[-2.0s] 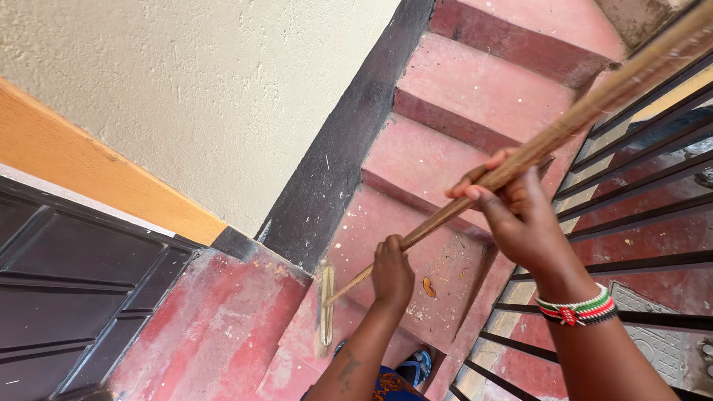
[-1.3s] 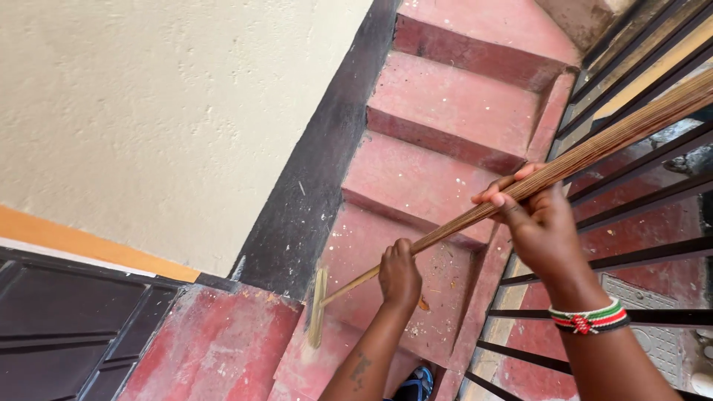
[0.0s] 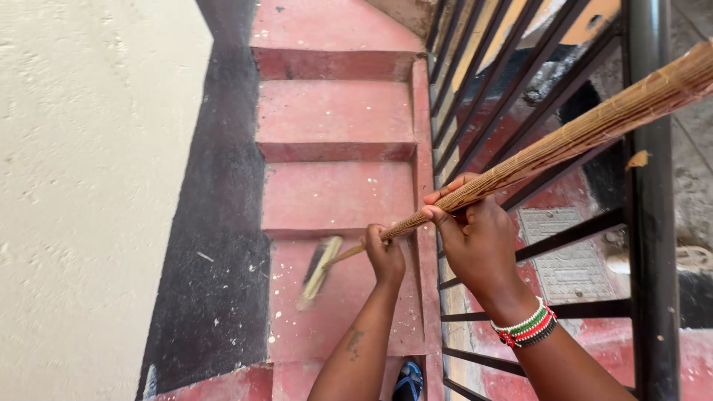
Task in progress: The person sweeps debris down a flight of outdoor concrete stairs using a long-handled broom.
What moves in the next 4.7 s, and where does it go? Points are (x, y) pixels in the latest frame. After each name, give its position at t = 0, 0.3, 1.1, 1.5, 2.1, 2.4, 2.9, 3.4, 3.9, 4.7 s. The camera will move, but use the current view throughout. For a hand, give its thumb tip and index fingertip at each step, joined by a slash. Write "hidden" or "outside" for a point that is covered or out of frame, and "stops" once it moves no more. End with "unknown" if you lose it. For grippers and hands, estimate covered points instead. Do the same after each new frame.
long wooden-handled broom: (399, 227) (439, 229) (448, 248) (439, 261) (421, 257) (425, 264) (449, 312) (487, 389) (482, 396) outside
left hand: (394, 226)/(388, 234) (442, 237)/(433, 239) (448, 261)/(441, 262) (439, 271)/(433, 272) (425, 271)/(431, 262) (426, 274)/(433, 264) (434, 309)/(432, 302) (468, 368)/(455, 353) (461, 378)/(447, 350) outside
right hand: (427, 206)/(447, 191) (453, 201)/(486, 178) (479, 222)/(535, 202) (455, 243)/(513, 228) (433, 224)/(498, 185) (440, 234)/(506, 214) (474, 292)/(556, 281) (545, 386)/(670, 395) outside outside

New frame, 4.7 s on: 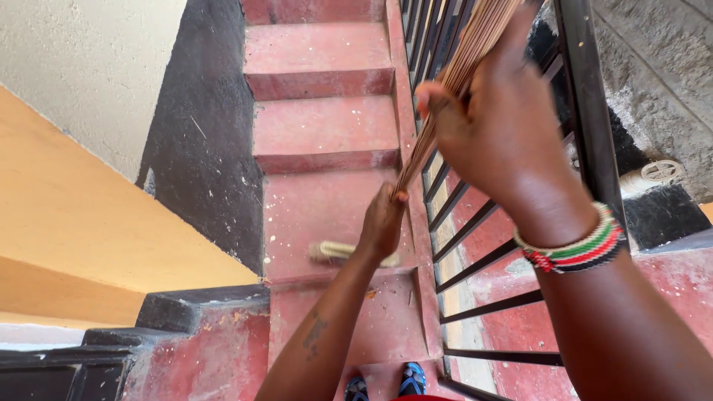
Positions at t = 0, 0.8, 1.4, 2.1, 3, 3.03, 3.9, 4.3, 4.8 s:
long wooden-handled broom: (410, 170) (362, 185) (329, 159) (310, 176) (385, 156) (384, 154) (400, 146) (337, 170) (285, 196)
left hand: (401, 194)/(398, 203) (363, 205)/(364, 217) (334, 182)/(337, 190) (317, 190)/(328, 191) (394, 169)/(386, 148) (395, 168)/(387, 151) (400, 176)/(394, 165) (352, 197)/(341, 192) (312, 208)/(299, 203)
right hand: (440, 86)/outside (348, 105)/(405, 30) (319, 50)/outside (274, 110)/(316, 28) (375, 123)/(403, 85) (378, 120)/(410, 79) (419, 37)/(459, 7) (332, 77)/(364, 16) (243, 105)/(276, 41)

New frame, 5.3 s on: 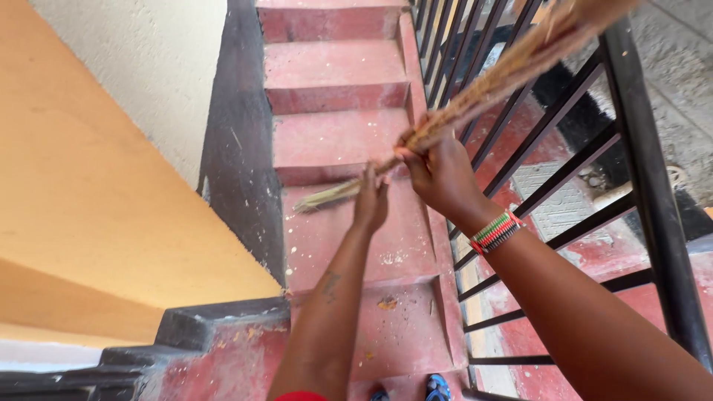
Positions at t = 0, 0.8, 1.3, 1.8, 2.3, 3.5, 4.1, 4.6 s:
long wooden-handled broom: (390, 164) (427, 184) (315, 263) (372, 286) (442, 259) (486, 247) (432, 257) (486, 246)
left hand: (388, 177)/(374, 158) (430, 205)/(419, 203) (327, 273)/(318, 276) (364, 300)/(357, 298) (435, 273)/(423, 271) (466, 267)/(457, 264) (411, 278)/(406, 272) (473, 272)/(466, 266)
right hand: (399, 147)/(406, 142) (460, 88)/(509, 23) (315, 207)/(316, 155) (396, 278)/(395, 264) (467, 239)/(467, 231) (526, 222)/(527, 190) (465, 239)/(466, 225) (509, 218)/(525, 201)

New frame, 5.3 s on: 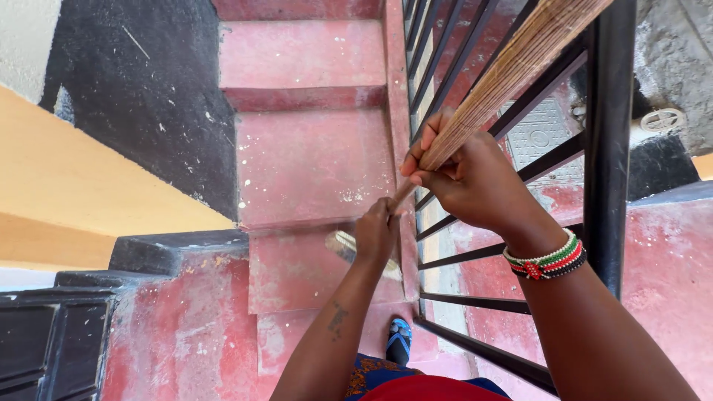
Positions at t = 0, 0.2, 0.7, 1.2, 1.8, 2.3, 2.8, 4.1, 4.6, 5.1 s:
long wooden-handled broom: (402, 194) (402, 181) (396, 179) (388, 175) (369, 183) (423, 183) (440, 185) (388, 207) (387, 206) (392, 253)
left hand: (402, 210)/(392, 203) (397, 202)/(387, 196) (390, 203)/(379, 197) (385, 206)/(372, 202) (365, 201)/(357, 202) (422, 202)/(414, 207) (436, 202)/(428, 206) (390, 230)/(380, 206) (394, 219)/(387, 205) (396, 244)/(389, 239)
right hand: (414, 177)/(426, 155) (429, 157)/(442, 121) (416, 160)/(425, 135) (406, 132)/(409, 99) (391, 146)/(405, 114) (450, 139)/(482, 97) (471, 149)/(503, 113) (372, 157)/(401, 99) (366, 175)/(386, 135) (382, 241)/(405, 217)

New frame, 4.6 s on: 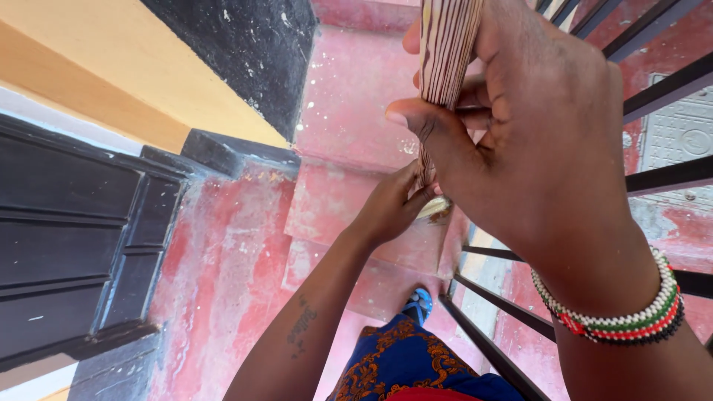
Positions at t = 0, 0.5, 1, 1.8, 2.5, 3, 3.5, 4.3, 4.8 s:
long wooden-handled broom: (428, 167) (416, 228) (354, 327) (437, 355) (446, 346) (439, 362) (427, 360) (375, 374) (311, 322)
left hand: (439, 188)/(438, 168) (433, 219)/(429, 210) (392, 272)/(378, 267) (450, 282)/(440, 285) (460, 286)/(461, 279) (451, 298)/(452, 297) (437, 297)/(435, 299) (402, 295)/(395, 301) (339, 257)/(334, 264)
right hand: (390, 103)/(437, 37) (381, 208)/(423, 182) outside outside outside outside outside outside outside

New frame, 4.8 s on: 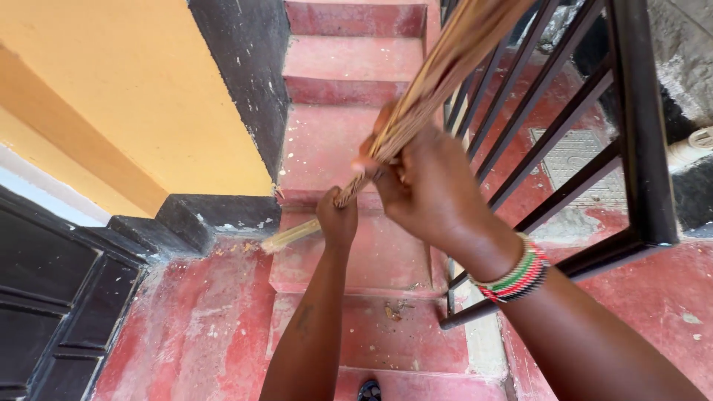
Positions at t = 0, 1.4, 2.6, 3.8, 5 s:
long wooden-handled broom: (354, 187) (456, 164) (443, 204) (376, 173) (277, 210)
left hand: (355, 189)/(350, 200) (443, 181)/(438, 191) (443, 216)/(447, 219) (397, 188)/(389, 197) (313, 220)/(309, 231)
right hand: (354, 160)/(376, 128) (499, 99)/(578, 49) (462, 112)/(542, 33) (359, 102)/(405, 36) (197, 126)/(198, 25)

